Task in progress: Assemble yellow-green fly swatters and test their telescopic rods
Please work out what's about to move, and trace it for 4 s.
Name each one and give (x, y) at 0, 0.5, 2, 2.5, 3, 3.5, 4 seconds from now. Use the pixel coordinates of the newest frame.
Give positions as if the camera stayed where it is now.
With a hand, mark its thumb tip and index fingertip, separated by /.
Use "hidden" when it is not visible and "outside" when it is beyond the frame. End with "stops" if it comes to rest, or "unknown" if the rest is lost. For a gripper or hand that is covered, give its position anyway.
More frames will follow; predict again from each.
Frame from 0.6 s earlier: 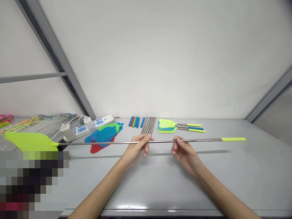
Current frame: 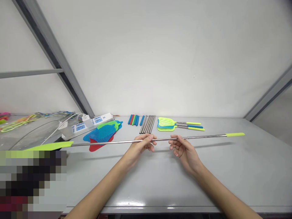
yellow-green telescopic fly swatter: (139, 141) (154, 133) (188, 149) (189, 152) (190, 152) (194, 169) (192, 156)
left hand: (152, 136)/(157, 139) (140, 128)/(146, 130) (124, 133)/(122, 134) (137, 141)/(134, 142) (140, 145)/(138, 146) (146, 148)/(144, 153) (143, 143)/(147, 147)
right hand: (180, 136)/(172, 136) (181, 136)/(176, 134) (173, 142)/(165, 154) (171, 144)/(166, 159) (170, 147)/(165, 163) (161, 155)/(153, 175) (165, 149)/(170, 163)

